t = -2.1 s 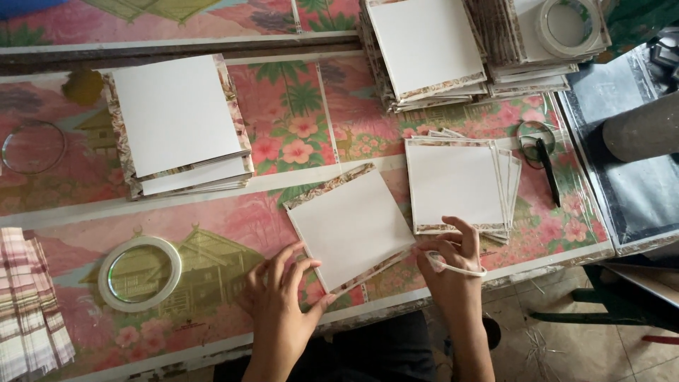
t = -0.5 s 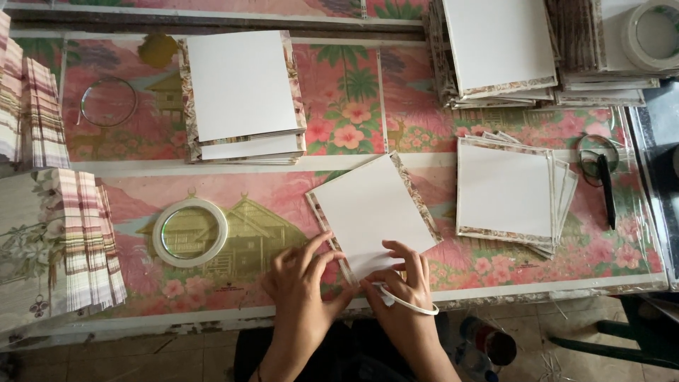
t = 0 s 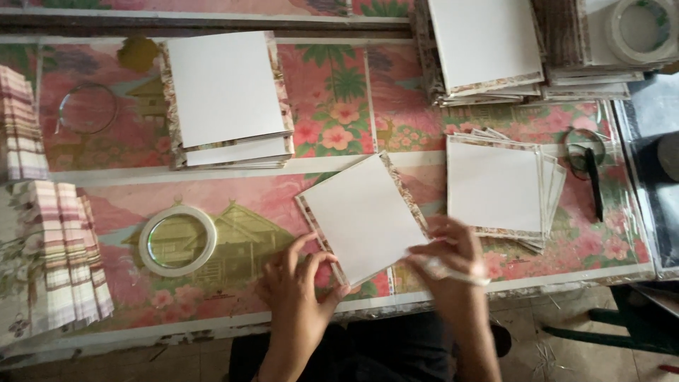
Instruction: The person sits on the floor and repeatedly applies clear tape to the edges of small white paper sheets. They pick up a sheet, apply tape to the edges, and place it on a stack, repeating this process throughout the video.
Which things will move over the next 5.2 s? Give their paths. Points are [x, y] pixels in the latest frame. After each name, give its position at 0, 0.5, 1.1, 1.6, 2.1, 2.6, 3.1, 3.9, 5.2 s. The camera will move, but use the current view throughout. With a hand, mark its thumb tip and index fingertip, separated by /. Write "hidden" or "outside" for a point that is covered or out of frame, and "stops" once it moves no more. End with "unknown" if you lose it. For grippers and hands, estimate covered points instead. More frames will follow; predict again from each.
white paper sheet with floral borders: [363, 220] [359, 219] [368, 221] [372, 216] [371, 216] [370, 218] [366, 217] [343, 208] [410, 261]
thin, nearly empty tape roll: [458, 275] [476, 248] [403, 304] [410, 320] [411, 297] [472, 264] [481, 247] [438, 279] [539, 328]
left hand: [350, 289]/[335, 267] [344, 292]/[334, 267] [330, 251]/[311, 226] [345, 284]/[343, 262] [345, 288]/[342, 264] [354, 290]/[341, 265] [346, 288]/[343, 265] [381, 269]/[381, 232] [406, 342]/[386, 269]
right hand: [403, 259]/[433, 226] [433, 236]/[437, 232] [364, 291]/[366, 288] [368, 297]/[367, 285] [365, 278]/[368, 278] [419, 255]/[456, 216] [438, 237]/[443, 235] [400, 271]/[399, 265] [484, 299]/[483, 293]

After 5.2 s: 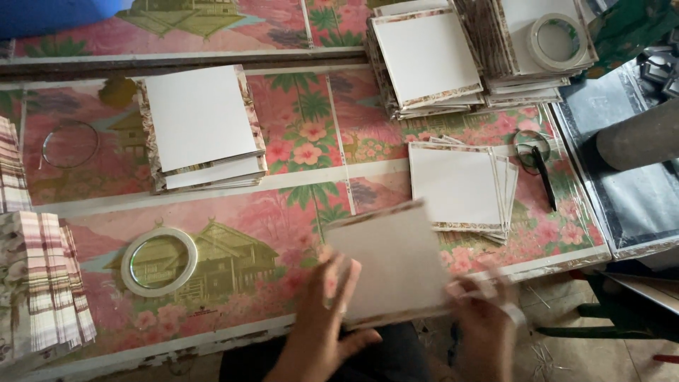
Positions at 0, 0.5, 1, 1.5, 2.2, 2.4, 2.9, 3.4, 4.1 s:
white paper sheet with floral borders: [386, 265] [454, 190] stops
white paper sheet with floral borders: [199, 119] [199, 119] [245, 160] [316, 235] [317, 232] [318, 232] [329, 220] [318, 235] [322, 239]
thin, nearly empty tape roll: [503, 311] [544, 246] [514, 272] [401, 298] [342, 298] [343, 301] [399, 287] [347, 314] [365, 309]
left hand: [381, 336]/[356, 267] [274, 202]/[237, 149] [247, 201]/[271, 168] [303, 259]/[303, 243] [286, 295]/[285, 291] [292, 299]/[284, 289] [298, 299]/[282, 290] [299, 289]/[301, 284] [301, 307]/[296, 289]
right hand: [451, 289]/[451, 285] [504, 217]/[536, 195] [477, 252]/[468, 252] [353, 286]/[353, 281] [296, 299]/[299, 296] [300, 296]/[302, 294] [353, 278]/[355, 278] [302, 317]/[302, 312] [326, 294]/[327, 292]

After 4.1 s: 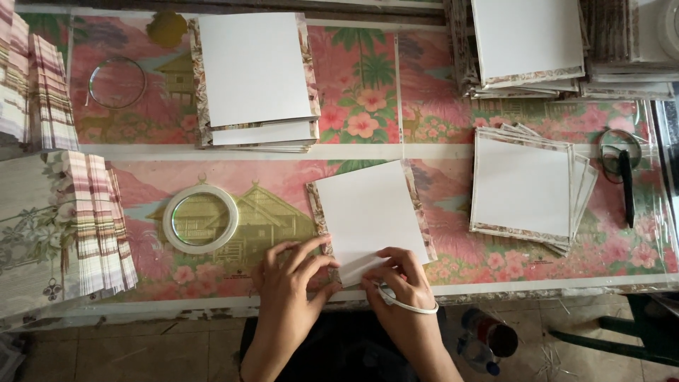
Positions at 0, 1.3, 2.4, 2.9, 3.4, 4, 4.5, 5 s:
thin, nearly empty tape roll: [407, 302] [456, 372] hidden hidden hidden hidden hidden hidden
thick white tape roll: [201, 219] [201, 219] [228, 228] [373, 326] [390, 347] [416, 338] [417, 329] [404, 321]
left hand: [338, 287]/[336, 269] [450, 340]/[470, 332] [239, 258]/[231, 250] [360, 326]/[364, 308] [402, 354]/[401, 341] [411, 340]/[414, 329] [417, 332]/[422, 322] [412, 327]/[410, 317]
right hand: [367, 279]/[369, 277] outside [457, 346]/[457, 352] [406, 337]/[385, 357] [418, 356]/[402, 374] [446, 349]/[416, 364] [445, 339]/[417, 355] [425, 332]/[403, 346]

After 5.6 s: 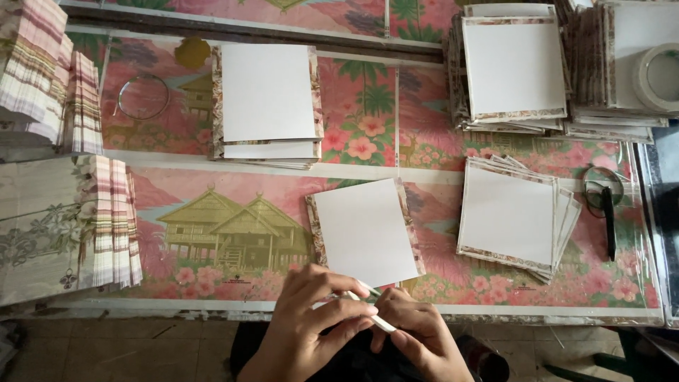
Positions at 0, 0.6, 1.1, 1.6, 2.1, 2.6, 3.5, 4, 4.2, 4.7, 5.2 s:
white paper sheet with floral borders: [365, 235] [365, 235] [365, 235] [365, 235] [362, 234] [361, 233] [362, 234] [374, 227] [380, 225] stops
thick white tape roll: [369, 308] [364, 293] [431, 324] [419, 327] [429, 315] [420, 311] [467, 294] [402, 321] [385, 317] [406, 325] [405, 314]
left hand: [371, 319]/[372, 309] [368, 314]/[370, 313] [391, 337]/[393, 332] [370, 297]/[367, 298] [352, 286]/[345, 283] [361, 291]/[345, 281] [356, 291]/[342, 280] [339, 257]/[328, 238] [348, 271]/[345, 265] [350, 284]/[344, 266] [344, 285]/[343, 270]
right hand: [395, 334]/[375, 347] [395, 323]/[378, 323] [512, 319]/[467, 250] [379, 300]/[376, 273] [379, 287]/[382, 290] [370, 285]/[375, 289] [421, 272]/[427, 267] [368, 294]/[370, 292] [354, 284]/[357, 282] [363, 289]/[364, 287] [367, 281]/[369, 280]

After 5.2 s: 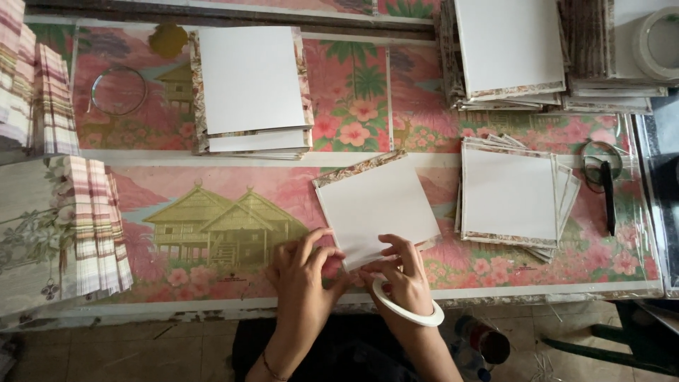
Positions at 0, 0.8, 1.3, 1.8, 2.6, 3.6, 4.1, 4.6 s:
white paper sheet with floral borders: [377, 213] [376, 214] [387, 219] [394, 221] [394, 220] [378, 215] [369, 207] [368, 209]
thick white tape roll: [407, 302] [480, 270] [400, 305] [420, 322] [428, 303] [450, 305] [400, 308] [416, 304]
left hand: [344, 276]/[341, 262] [351, 281]/[337, 266] [349, 245]/[335, 227] [355, 271]/[352, 248] [360, 283]/[352, 250] [316, 242]/[304, 217] [346, 265]/[345, 248] [351, 280]/[342, 249]
right hand: [367, 271]/[369, 270] [440, 242]/[445, 240] [360, 278]/[367, 276] [376, 289]/[374, 275] [382, 278]/[378, 276] [415, 279]/[414, 279] [352, 292]/[359, 276] [376, 274]/[375, 271]

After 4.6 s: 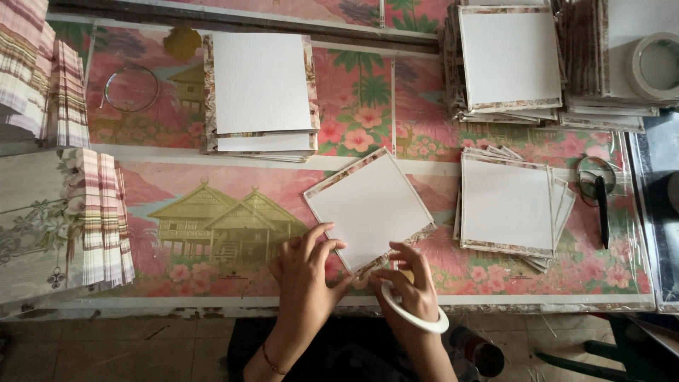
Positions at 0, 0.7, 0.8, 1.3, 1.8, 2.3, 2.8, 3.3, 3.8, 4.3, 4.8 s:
white paper sheet with floral borders: [369, 212] [368, 213] [369, 213] [367, 212] [354, 205] [355, 209] [354, 214] [362, 272] [521, 207] [530, 189] [530, 189]
white paper sheet with floral borders: [261, 84] [261, 84] [261, 84] [261, 84] [261, 84] [261, 84] [261, 84] [261, 84] [261, 84] [275, 94] [281, 105]
thick white tape roll: [414, 308] [445, 282] [474, 264] [475, 250] [441, 284] [452, 293] [483, 345] [449, 348] [612, 319] [481, 297] [487, 300]
left hand: [350, 283]/[343, 251] [360, 284]/[343, 258] [359, 283]/[343, 258] [360, 286]/[342, 259] [341, 256]/[326, 225] [399, 255]/[388, 222] [397, 259]/[390, 207] [412, 336]/[395, 268] [298, 162]/[271, 121] [275, 142]/[274, 130] [278, 155]/[276, 126]
right hand: [375, 276]/[375, 274] [396, 261]/[420, 218] [425, 245]/[434, 237] [435, 229]/[442, 226] [405, 259]/[408, 253] [423, 261]/[420, 255] [444, 297]/[444, 292] [401, 320]/[418, 300] [576, 267]/[607, 262] [455, 251]/[470, 240] [467, 253]/[473, 244]

